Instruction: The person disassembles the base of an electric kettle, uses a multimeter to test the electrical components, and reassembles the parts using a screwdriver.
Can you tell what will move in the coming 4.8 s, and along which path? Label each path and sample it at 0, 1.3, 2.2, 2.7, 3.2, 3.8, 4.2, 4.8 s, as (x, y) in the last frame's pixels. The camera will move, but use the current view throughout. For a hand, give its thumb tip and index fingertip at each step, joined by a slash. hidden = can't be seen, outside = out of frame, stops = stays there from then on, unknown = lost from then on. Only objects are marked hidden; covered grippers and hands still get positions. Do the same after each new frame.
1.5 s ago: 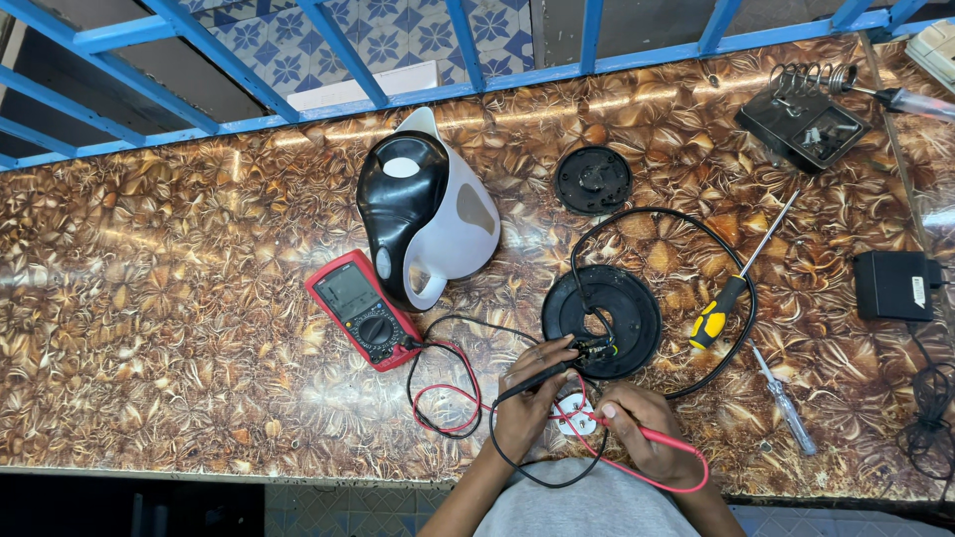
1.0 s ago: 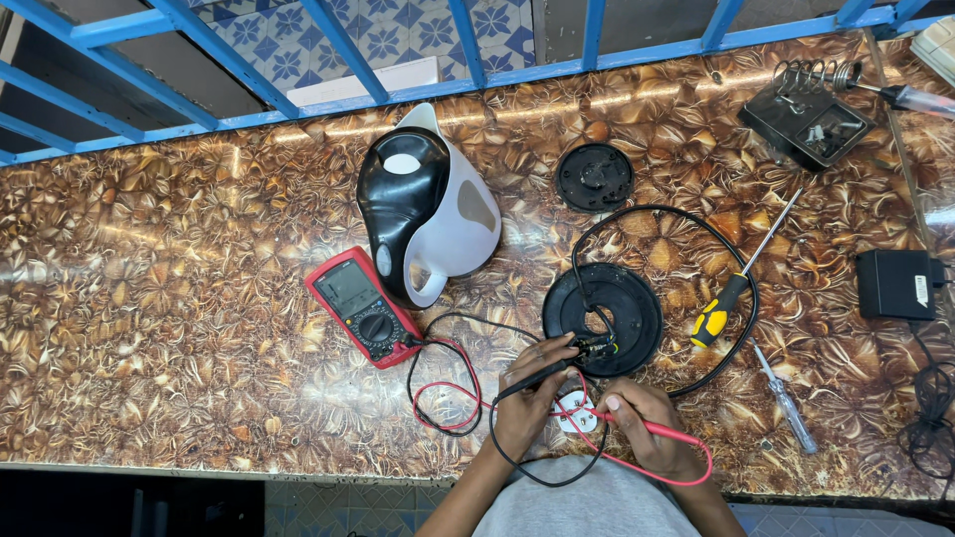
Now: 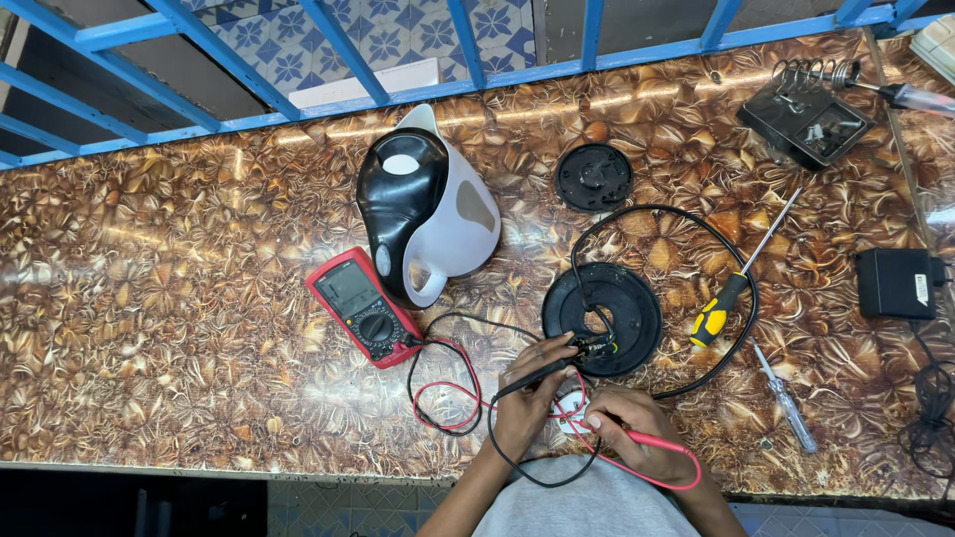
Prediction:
red multimeter probe: (642, 437) (639, 436) (639, 437) (644, 440) (664, 425) (658, 411) stops
right hand: (592, 417)/(590, 427) (591, 416)/(591, 427) (590, 416)/(591, 425) (591, 422)/(592, 421) (624, 400)/(618, 392) (627, 387)/(622, 383) (625, 383)/(620, 382) (624, 398)/(619, 381)

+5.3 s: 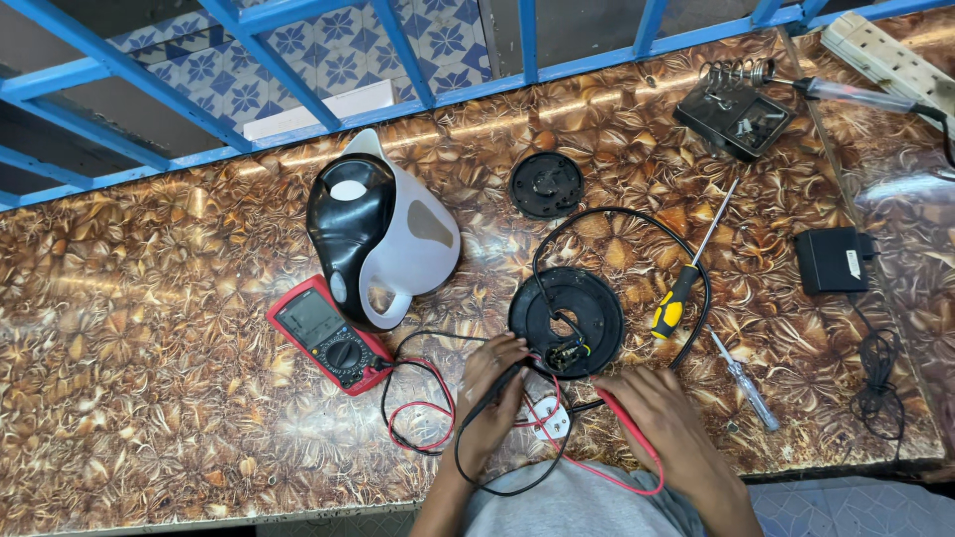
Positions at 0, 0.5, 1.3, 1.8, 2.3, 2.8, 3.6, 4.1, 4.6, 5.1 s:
black multimeter probe: (501, 382) (487, 388) (487, 388) (487, 388) (500, 368) (483, 369) (69, 508) (382, 440) (507, 409) (499, 401)
red multimeter probe: (624, 419) (607, 416) (600, 403) (598, 400) (601, 405) (608, 411) (716, 400) (687, 435) (703, 430) (718, 425)
left hand: (523, 370)/(529, 356) (457, 360)/(485, 337) (575, 372)/(573, 351) (570, 368)/(567, 345) (486, 372)/(485, 362) (480, 386)/(475, 374) outside (364, 448)/(408, 435) (509, 409)/(525, 404) (516, 403)/(512, 400)
right hand: (624, 421)/(594, 383) (632, 419)/(600, 418) (600, 417)/(594, 397) (596, 412)/(591, 393) (602, 418)/(593, 392) (626, 431)/(597, 392) (723, 416)/(712, 409) (771, 457)/(690, 465) (901, 503)/(928, 505) (888, 485)/(914, 503)

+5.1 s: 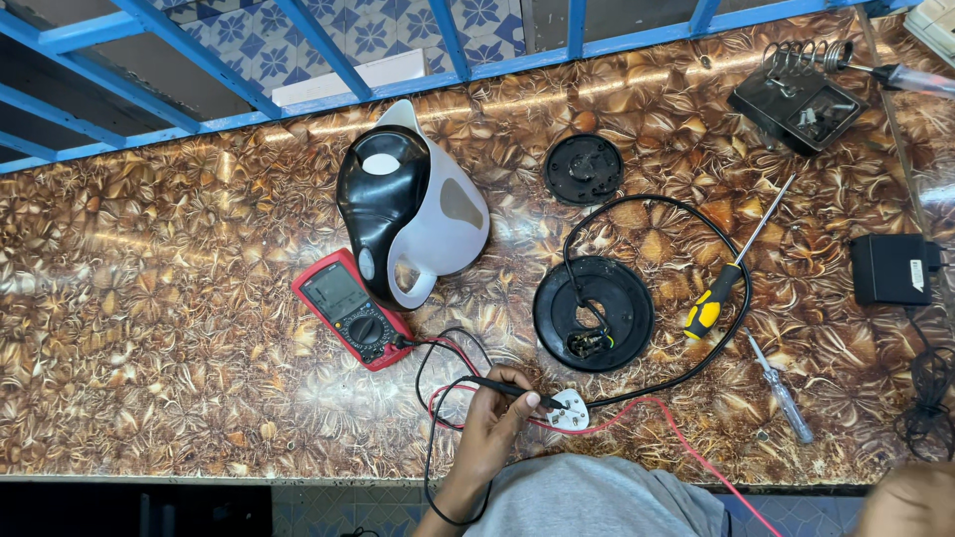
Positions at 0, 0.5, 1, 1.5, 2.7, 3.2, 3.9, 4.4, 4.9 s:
black multimeter probe: (519, 392) (501, 400) (501, 406) (498, 411) stops
red multimeter probe: (754, 440) (771, 436) (689, 390) (633, 389) (652, 356) stops
left hand: (535, 394)/(530, 390) (517, 400)/(515, 399) (529, 419)/(515, 386) (534, 426)/(531, 411) (526, 421)/(529, 410) (524, 421)/(528, 411) (529, 422)/(532, 411) stops
right hand: (926, 513)/(953, 535) (765, 427)/(742, 430) (640, 385)/(638, 367) (590, 393)/(581, 378) (607, 348)/(603, 340) stops

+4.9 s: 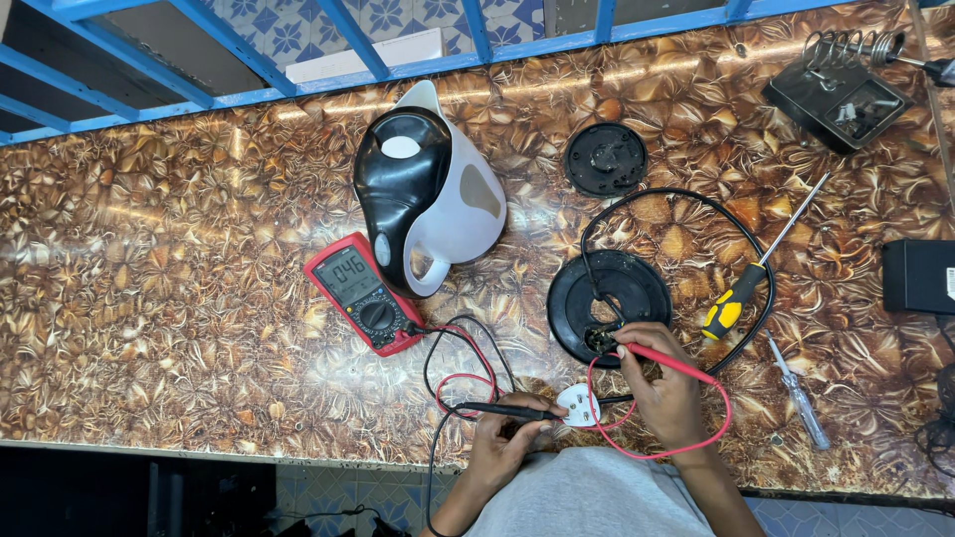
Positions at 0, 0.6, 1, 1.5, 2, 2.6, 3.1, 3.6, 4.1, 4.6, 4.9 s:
black multimeter probe: (512, 410) (511, 410) (512, 411) (524, 418) (537, 424) (534, 421) (527, 416) (521, 414) (498, 383) (533, 355) (533, 355)
red multimeter probe: (667, 359) (680, 361) (671, 365) (669, 365) (668, 365) (667, 365) (666, 365) (668, 366) (706, 406) (693, 411) (679, 412)
left hand: (548, 419)/(552, 411) (548, 419)/(555, 413) (549, 421)/(551, 412) (562, 426)/(565, 412) (573, 430)/(579, 417) (566, 424)/(573, 415) (559, 415)/(564, 405) (557, 412)/(562, 404) (532, 385)/(534, 363) (460, 349)/(506, 340) (582, 356)/(573, 317)
right hand: (624, 349)/(618, 341) (628, 351)/(625, 348) (621, 360)/(617, 351) (620, 359)/(617, 350) (622, 360)/(617, 351) (622, 359)/(617, 352) (621, 360)/(617, 352) (622, 360)/(617, 354) (662, 375)/(644, 371) (683, 424)/(655, 383) (689, 421)/(650, 386)

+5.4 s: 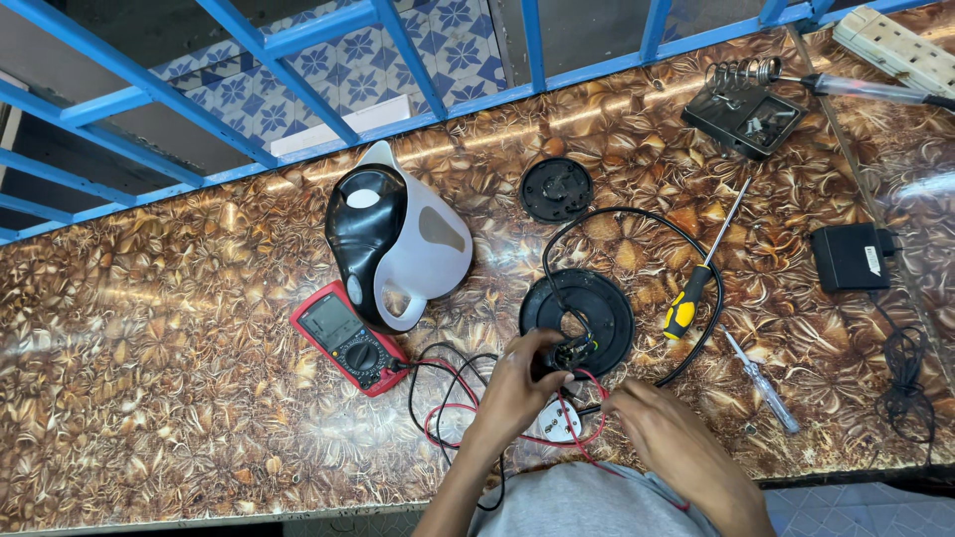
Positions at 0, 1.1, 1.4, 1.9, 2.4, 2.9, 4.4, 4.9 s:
black kettle connector with wires: (561, 357) (569, 367) (581, 376) (571, 372) (571, 377) (564, 375) (488, 339) (488, 339)
left hand: (568, 376)/(563, 341) (562, 394)/(571, 365) (575, 401)/(583, 378) (570, 390)/(577, 362) (577, 395)/(579, 365) (575, 392)/(573, 357) (550, 444)/(534, 398) (542, 426)/(546, 394)
right hand: (622, 419)/(607, 416) (599, 378)/(595, 356) (603, 371)/(603, 356) (601, 383)/(596, 375) (596, 387)/(593, 382) (610, 380)/(608, 365) (592, 391)/(590, 385) (573, 400)/(576, 384)

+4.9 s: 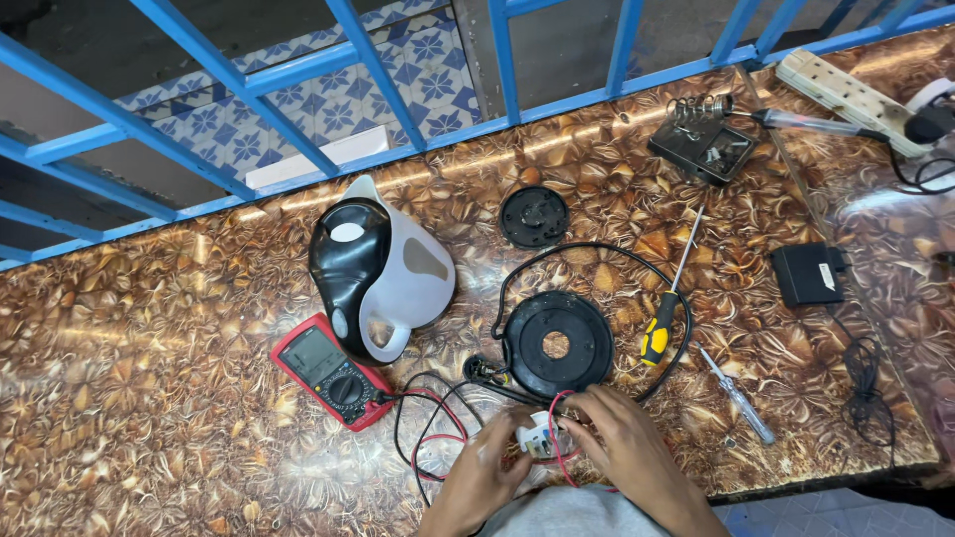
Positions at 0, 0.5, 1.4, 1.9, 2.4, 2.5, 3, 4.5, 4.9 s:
white three-pin plug with black cord: (540, 436) (543, 435) (496, 386) (492, 393) (491, 406) (493, 407) (498, 409) (517, 451) (514, 451)
yellow and black screwdriver: (658, 330) (658, 330) (618, 383) (631, 383) (727, 426) (718, 435) (708, 429) hidden (659, 503)
left hand: (534, 456)/(536, 423) (551, 463)/(543, 408) (458, 366)/(498, 367) (461, 364)/(490, 374) (466, 376)/(489, 387) (464, 378)/(491, 387) (468, 382)/(496, 390) (497, 425)/(524, 446) (497, 419)/(521, 440)
right hand: (563, 427)/(564, 410) (561, 436)/(553, 407) (631, 342)/(674, 309) (613, 401)/(626, 373) (759, 418)/(766, 401) (745, 428)/(754, 405) (739, 417)/(742, 401) unknown

